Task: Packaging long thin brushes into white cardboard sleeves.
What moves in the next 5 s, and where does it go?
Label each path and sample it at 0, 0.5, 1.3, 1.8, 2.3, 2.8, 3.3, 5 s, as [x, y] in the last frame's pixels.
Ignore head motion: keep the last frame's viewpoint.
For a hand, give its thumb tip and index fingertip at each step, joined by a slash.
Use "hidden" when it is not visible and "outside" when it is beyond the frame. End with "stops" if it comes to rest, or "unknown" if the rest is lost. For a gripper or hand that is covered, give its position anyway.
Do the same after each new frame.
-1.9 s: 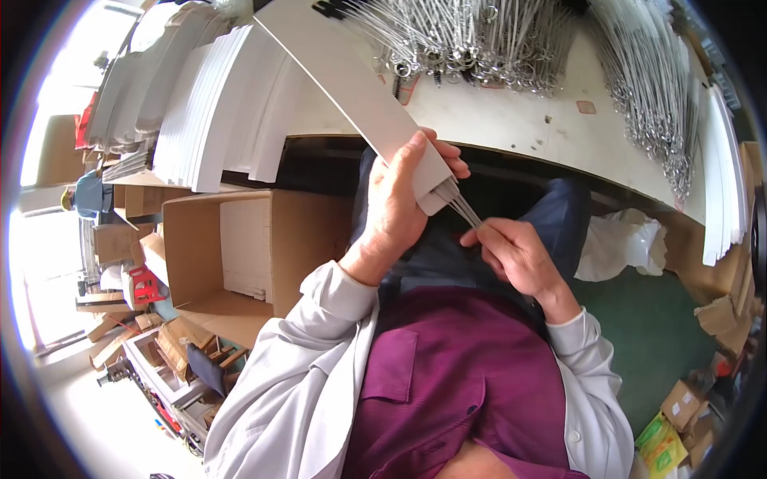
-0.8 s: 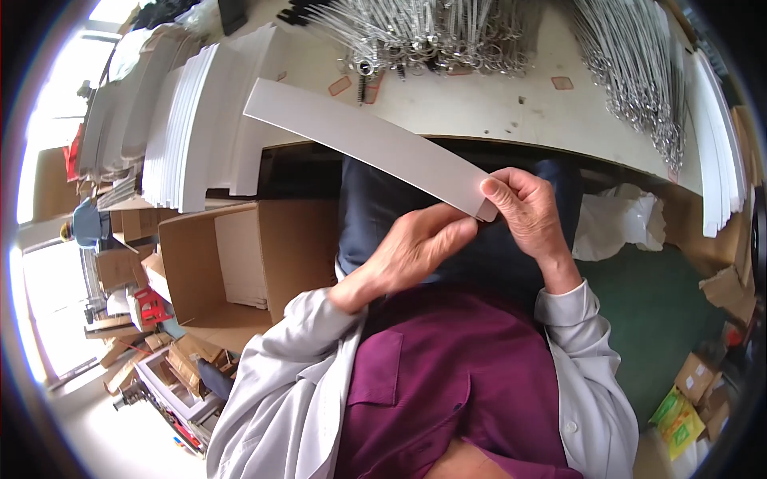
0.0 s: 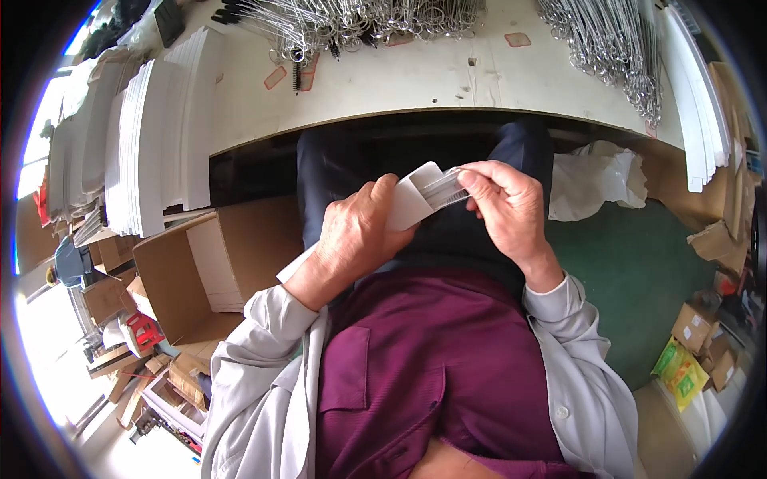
long white cardboard sleeve: [357, 228] [363, 234] [402, 215] [407, 206] [404, 210] [411, 210] [414, 213] [366, 224]
left hand: [406, 224]/[394, 183] [409, 227]/[390, 190] [414, 229]/[397, 188] [425, 224]/[409, 166] [421, 222]/[411, 179] [418, 218]/[403, 182] [421, 225]/[405, 185] [386, 230]/[372, 195]
right hand: [462, 174]/[458, 174] [445, 173]/[444, 178] [419, 194]/[424, 189] [438, 200]/[424, 184] [423, 201]/[421, 185] [419, 196]/[423, 192] [422, 195]/[426, 200] [414, 170]/[409, 144]

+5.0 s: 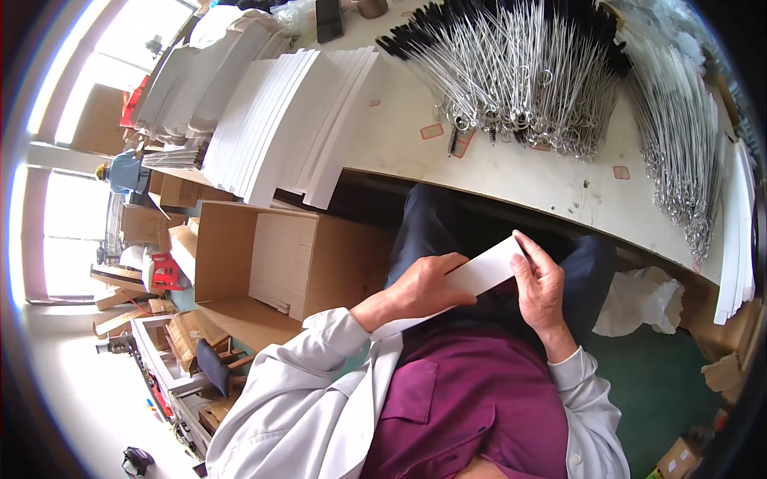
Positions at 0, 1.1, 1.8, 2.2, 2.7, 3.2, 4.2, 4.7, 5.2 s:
long white cardboard sleeve: [453, 285] [345, 131] [309, 104] hidden hidden hidden hidden hidden hidden
long white cardboard sleeve: hidden hidden hidden [738, 223] [730, 230] [710, 197] [515, 254] [513, 244] [539, 210]
left hand: [470, 296]/[468, 263] [364, 111]/[350, 106] [286, 98]/[279, 74] [404, 149]/[404, 125] [422, 143]/[418, 125] [440, 158]/[442, 133] [498, 266]/[530, 224] [509, 259]/[533, 213] [516, 229]/[536, 181]
right hand: [513, 255]/[513, 232] [577, 202]/[577, 200] [582, 213]/[583, 211] [710, 272]/[726, 267] [713, 287]/[731, 286] [684, 276]/[714, 264] [553, 263]/[565, 237] [561, 267]/[584, 242] [560, 226]/[580, 202]

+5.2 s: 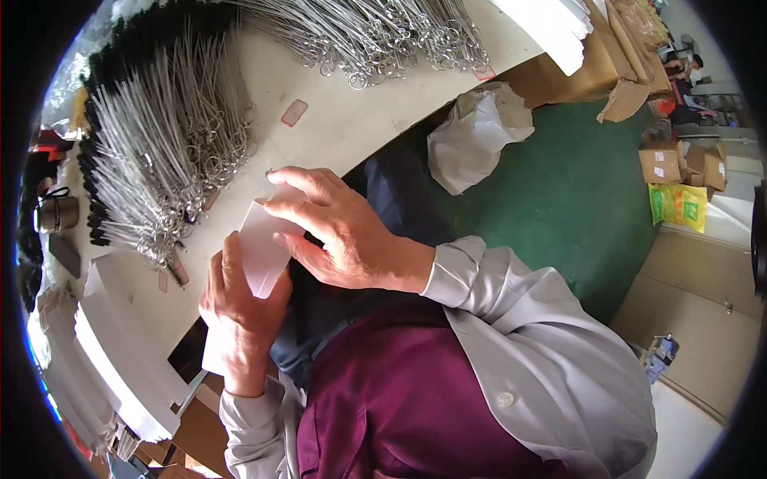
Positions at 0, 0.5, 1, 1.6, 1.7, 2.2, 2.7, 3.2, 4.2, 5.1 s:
long white cardboard sleeve: [249, 263] [233, 188] [220, 213] [231, 217] [234, 215] [189, 245] [141, 289] [122, 293] [149, 282] [151, 278]
left hand: [273, 268]/[235, 229] [272, 258]/[238, 211] [279, 273]/[244, 227] [277, 262]/[241, 218] [279, 263]/[243, 217] [252, 264]/[210, 219] [255, 259]/[207, 199] [251, 263]/[204, 191] [253, 287]/[212, 219] [251, 260]/[223, 225]
right hand: [288, 235]/[273, 204] [284, 224]/[265, 179] [285, 233]/[270, 194] [282, 230]/[268, 191] [283, 227]/[266, 191] [255, 238]/[240, 181] [247, 199]/[263, 170] [228, 185]/[246, 197] [296, 239]/[240, 183] [280, 210]/[258, 177]

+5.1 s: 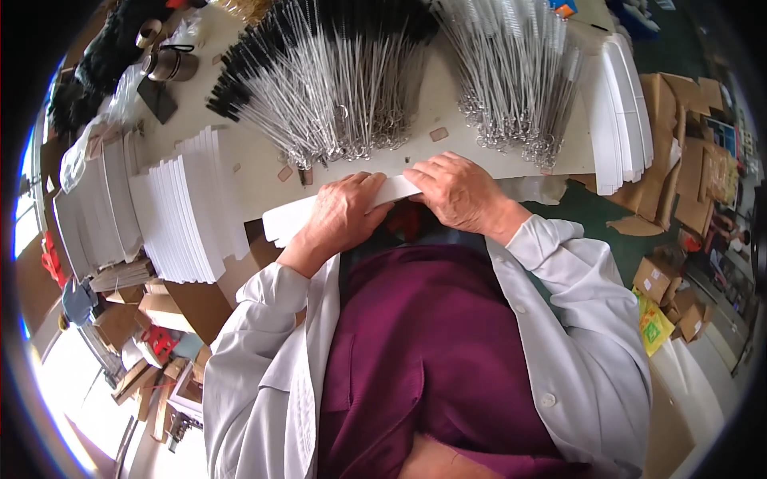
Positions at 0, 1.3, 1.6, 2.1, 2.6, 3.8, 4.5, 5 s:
long white cardboard sleeve: [348, 205] [382, 230] [397, 218] [393, 216] [387, 214] [366, 203] [377, 210] [380, 217]
left hand: [386, 210]/[376, 183] [392, 232]/[385, 237] [403, 230]/[394, 239] [369, 235]/[359, 239] [338, 246]/[321, 247] [393, 220]/[366, 188] [396, 223]/[382, 190] [401, 221]/[377, 192]
right hand: [415, 198]/[412, 174] [407, 218]/[425, 221] [385, 200]/[408, 208] [402, 179]/[428, 188] [435, 159]/[460, 173] [387, 206]/[389, 195] [391, 210]/[395, 196] [390, 207]/[392, 202]

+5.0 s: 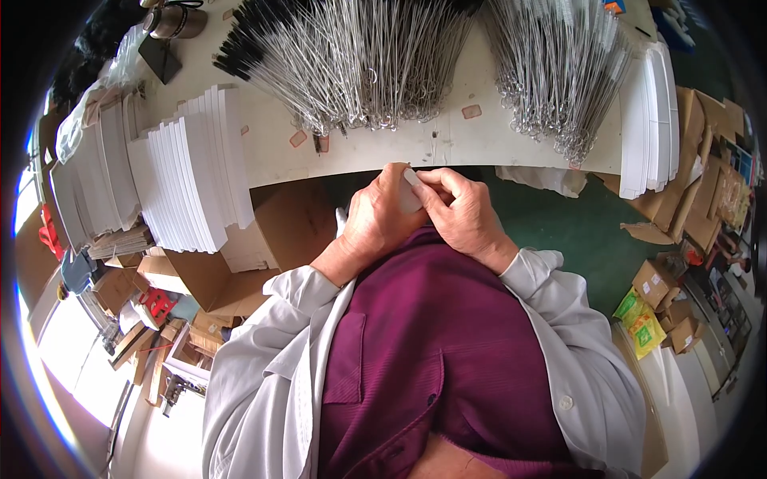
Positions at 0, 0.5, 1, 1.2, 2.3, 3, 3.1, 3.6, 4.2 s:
long white cardboard sleeve: [407, 195] [416, 196] [407, 191] [404, 190] [269, 167] [262, 148] stops
black-bristled wire brushes: hidden hidden hidden hidden hidden hidden [363, 70] [384, 43] [395, 36]
left hand: [426, 199]/[404, 166] [428, 205]/[411, 173] [425, 201]/[405, 168] [422, 199]/[401, 165] [275, 130]/[250, 143] [360, 122]/[364, 134] [364, 120]/[377, 137] [393, 127]/[402, 138] [362, 60]/[351, 71]
right hand: [418, 185]/[420, 179] [428, 179]/[430, 183] [410, 203]/[413, 165] [406, 203]/[408, 167] [406, 144]/[408, 128] [380, 129]/[383, 126] [382, 138]/[384, 132] [390, 78]/[381, 85] [387, 65]/[374, 81]

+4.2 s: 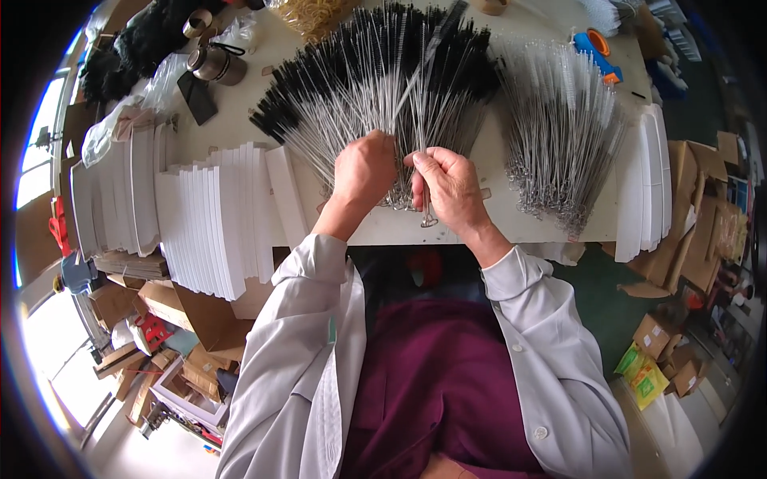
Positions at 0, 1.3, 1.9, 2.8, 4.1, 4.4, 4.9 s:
black-bristled wire brushes: [425, 126] [550, 160] [552, 160] [575, 146] [424, 216] [432, 214] [416, 219]
white-bristled wire brushes: hidden hidden hidden [519, 134] [416, 226] [424, 227] [415, 225]
left hand: [392, 142]/[381, 150] [448, 214]/[446, 198] [491, 244]/[490, 232] [491, 206]/[492, 212] [368, 195]/[369, 199] [379, 208]/[375, 202] [420, 217]/[426, 222]
right hand: [417, 153]/[404, 166] [541, 205]/[548, 207] [547, 201]/[544, 211] [566, 205]/[551, 202] [481, 251]/[478, 258] [481, 252]/[474, 265] [467, 254]/[461, 276]

